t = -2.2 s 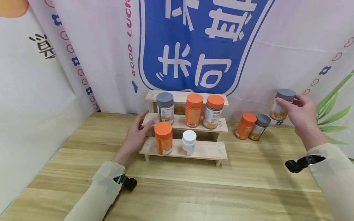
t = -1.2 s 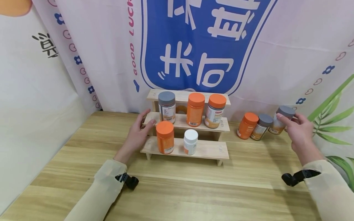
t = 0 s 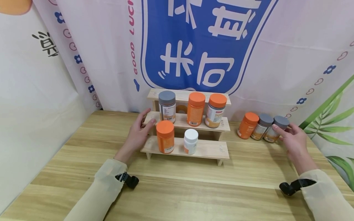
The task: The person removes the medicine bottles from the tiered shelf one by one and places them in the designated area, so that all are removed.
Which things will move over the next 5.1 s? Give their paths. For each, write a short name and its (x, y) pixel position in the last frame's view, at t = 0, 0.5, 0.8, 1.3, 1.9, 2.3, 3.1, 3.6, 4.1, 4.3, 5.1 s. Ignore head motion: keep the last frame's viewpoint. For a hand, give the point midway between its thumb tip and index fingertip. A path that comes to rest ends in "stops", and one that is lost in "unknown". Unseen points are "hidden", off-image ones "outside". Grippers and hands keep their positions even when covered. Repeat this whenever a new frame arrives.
orange-capped bottle with white label: (215, 110) (215, 110) (215, 110) (215, 110) (215, 110) (215, 110) (214, 111) (218, 111) (232, 113) (236, 115) (254, 126)
right hand: (269, 122) (276, 121) (280, 116) (268, 104) (234, 99) (222, 97) (209, 103) (213, 102) (226, 104) (231, 106) (249, 118)

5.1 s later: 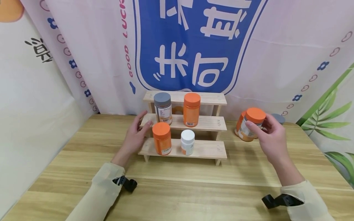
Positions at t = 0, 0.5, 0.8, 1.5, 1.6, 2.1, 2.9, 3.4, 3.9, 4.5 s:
orange-capped bottle with white label: (251, 125) (251, 132) (250, 135) (249, 136) (250, 136) (250, 135) (249, 135) (249, 131) stops
right hand: (245, 117) (246, 124) (245, 126) (244, 128) (244, 129) (246, 128) (249, 125) (251, 114) (234, 111) (210, 105)

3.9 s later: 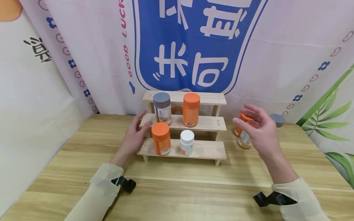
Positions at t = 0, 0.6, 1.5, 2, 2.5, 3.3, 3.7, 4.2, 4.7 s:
orange medicine bottle: (191, 110) (191, 110) (191, 110) (191, 109) (194, 110) (215, 108) (225, 111) (238, 115) (241, 118)
right hand: (234, 111) (209, 106) (188, 104) (186, 103) (188, 103) (210, 100) (219, 103) (232, 107) (237, 110)

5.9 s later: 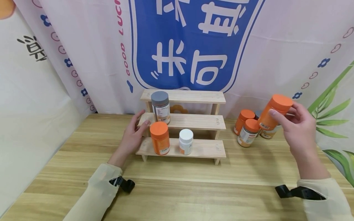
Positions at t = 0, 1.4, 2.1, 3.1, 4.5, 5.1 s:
orange medicine bottle: (274, 112) (263, 134) stops
right hand: (271, 106) (259, 128) (263, 120) (213, 110) (155, 100) (158, 100)

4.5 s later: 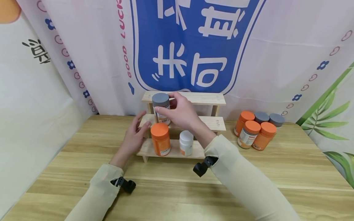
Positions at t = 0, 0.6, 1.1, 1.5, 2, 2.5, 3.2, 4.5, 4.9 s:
gray-capped medicine bottle: (161, 109) (165, 108) (179, 108) (192, 109) (208, 109) (226, 111) (241, 121) (275, 145) (281, 147)
right hand: (156, 102) (159, 101) (174, 101) (187, 101) (203, 101) (223, 103) (239, 114) (271, 139) (277, 141)

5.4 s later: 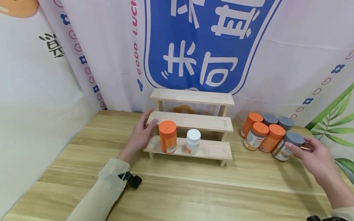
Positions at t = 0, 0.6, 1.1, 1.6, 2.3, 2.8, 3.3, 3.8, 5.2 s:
small white medicine bottle: (193, 142) (193, 142) (193, 142) (193, 142) (193, 142) (193, 142) (193, 142) (192, 142) (226, 140)
right hand: (287, 140) (291, 136) (289, 135) (289, 135) (274, 110) (217, 121) (192, 131) (185, 137) (221, 135)

